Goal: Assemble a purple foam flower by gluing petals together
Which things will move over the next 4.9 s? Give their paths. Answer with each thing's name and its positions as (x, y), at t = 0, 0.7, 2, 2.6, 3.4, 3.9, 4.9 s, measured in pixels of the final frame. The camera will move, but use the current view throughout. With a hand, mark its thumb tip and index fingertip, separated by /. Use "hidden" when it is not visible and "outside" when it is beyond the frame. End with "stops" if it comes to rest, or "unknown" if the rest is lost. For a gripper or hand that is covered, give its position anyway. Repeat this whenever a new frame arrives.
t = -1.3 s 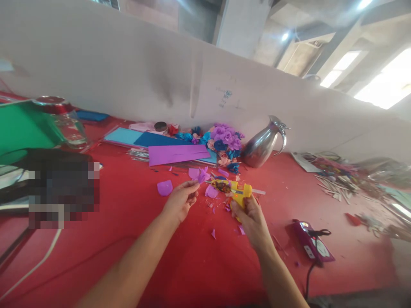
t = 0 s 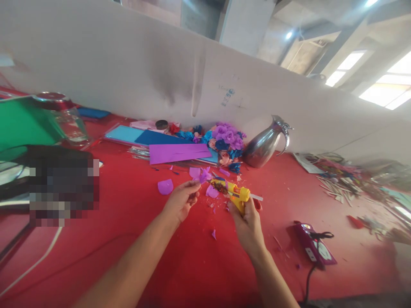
purple foam flower: (205, 175) (205, 176) (200, 173) (207, 172) (214, 176) (210, 174) (207, 180)
yellow hot glue gun: (235, 196) (227, 194) (270, 185) (275, 195) stops
left hand: (204, 186)/(199, 184) (206, 185)/(201, 186) (200, 183)/(195, 182) (205, 184)/(200, 183) (212, 187)/(206, 187) stops
right hand: (231, 204)/(234, 196) (226, 203)/(228, 203) (263, 190)/(264, 193) (208, 181)/(203, 182) (213, 184)/(209, 185) (212, 185)/(211, 185) (214, 193)/(211, 189)

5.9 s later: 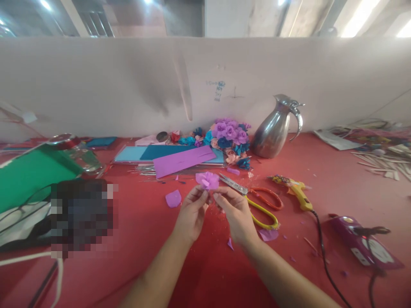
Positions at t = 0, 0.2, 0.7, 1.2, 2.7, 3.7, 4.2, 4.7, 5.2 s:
purple foam flower: (208, 181) (210, 181) (211, 182) (210, 182) (209, 198) (160, 167) (174, 178) (185, 175) (196, 183)
purple foam petal: (202, 191) (202, 191) (202, 191) (202, 191) (202, 191) (202, 191) (202, 191) (202, 192) (210, 198)
left hand: (209, 192)/(208, 189) (211, 194)/(208, 192) (211, 194)/(207, 193) (208, 192)/(208, 190) (210, 197)/(213, 197) (165, 175)/(165, 179) (177, 184)/(177, 185) (191, 188)/(191, 188) (207, 200)/(203, 197)
right hand: (215, 195)/(212, 192) (212, 195)/(211, 192) (213, 195)/(212, 193) (213, 194)/(212, 195) (216, 198)/(213, 197) (212, 198)/(208, 199) (208, 198)/(204, 196) (207, 196)/(206, 194) (210, 198)/(206, 199)

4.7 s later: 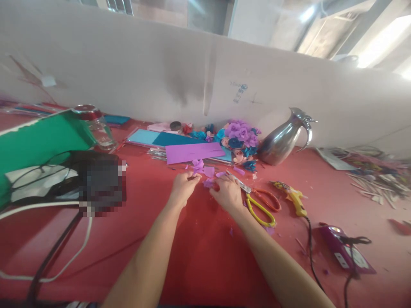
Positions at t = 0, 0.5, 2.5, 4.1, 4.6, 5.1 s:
purple foam flower: (198, 164) (209, 173) (209, 180) (213, 187) (212, 187) (215, 181)
yellow hot glue gun: (293, 196) (293, 196) (293, 191) hidden (267, 190) (280, 191)
purple foam petal: hidden (213, 187) (217, 198) (217, 203) (215, 203) (220, 196)
purple foam petal: (209, 183) (219, 189) (229, 189) stops
left hand: (201, 177)/(201, 178) (217, 189)/(213, 187) (215, 197)/(210, 196) (210, 203)/(209, 201) (211, 202)/(211, 200) (217, 194)/(215, 184)
right hand: (214, 187)/(212, 186) (219, 189)/(214, 190) (289, 196)/(293, 196) unknown

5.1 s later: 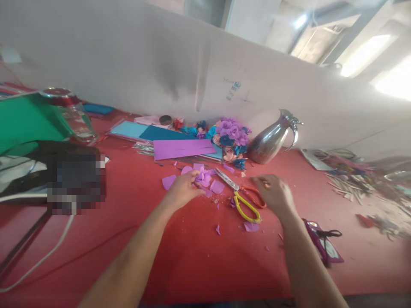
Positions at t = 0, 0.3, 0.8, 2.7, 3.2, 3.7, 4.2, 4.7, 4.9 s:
purple foam flower: (204, 178) (205, 180) (206, 166) (214, 172) (214, 172) (216, 173) (210, 174) (209, 173) (206, 170)
purple foam petal: (208, 193) (217, 184) (231, 169) (225, 171) (225, 171) (224, 171) (221, 172) hidden hidden
left hand: (205, 192)/(203, 181) (205, 192)/(207, 184) (204, 175)/(206, 179) unknown

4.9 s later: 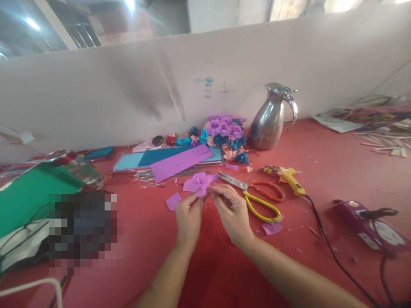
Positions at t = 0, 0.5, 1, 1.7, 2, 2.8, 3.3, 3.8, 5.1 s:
purple foam flower: (200, 183) (202, 182) (206, 187) (206, 183) (207, 184) (210, 184) (203, 185) (197, 183) (206, 191)
left hand: (207, 194)/(209, 189) (215, 195)/(215, 191) (213, 196)/(213, 189) (211, 196)/(213, 191) (213, 196)/(216, 193) (212, 196)/(215, 192) (202, 192)/(207, 191) (196, 191)/(200, 188) (201, 192)/(209, 196)
right hand: (214, 194)/(207, 189) (213, 190)/(207, 185) (210, 192)/(203, 191) (208, 196)/(208, 188) (209, 196)/(207, 193) (208, 198)/(205, 195) (266, 201)/(258, 188) (249, 213)/(248, 192) (226, 189)/(220, 191)

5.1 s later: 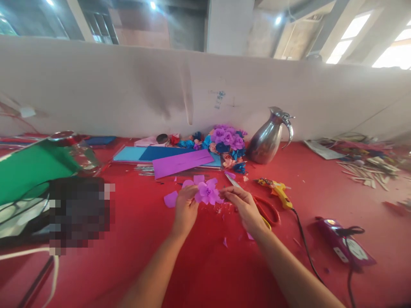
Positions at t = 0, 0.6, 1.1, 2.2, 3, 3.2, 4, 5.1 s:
purple foam flower: (207, 192) (217, 198) (213, 197) (216, 196) (213, 196) (214, 199) (199, 187) (179, 177)
purple foam petal: hidden hidden hidden hidden hidden hidden (222, 194) (198, 195)
left hand: (203, 192)/(209, 197) (209, 198)/(215, 200) (206, 198)/(211, 193) (210, 199)/(212, 195) (207, 199)/(212, 198) (206, 202)/(212, 200) (201, 190)/(201, 189) (188, 184)/(189, 187)
right hand: (226, 193)/(221, 194) (228, 193)/(228, 200) (227, 194)/(227, 202) (223, 201)/(224, 206) (223, 204)/(222, 206) (229, 196)/(225, 203) (229, 195)/(228, 200) (205, 199)/(202, 195)

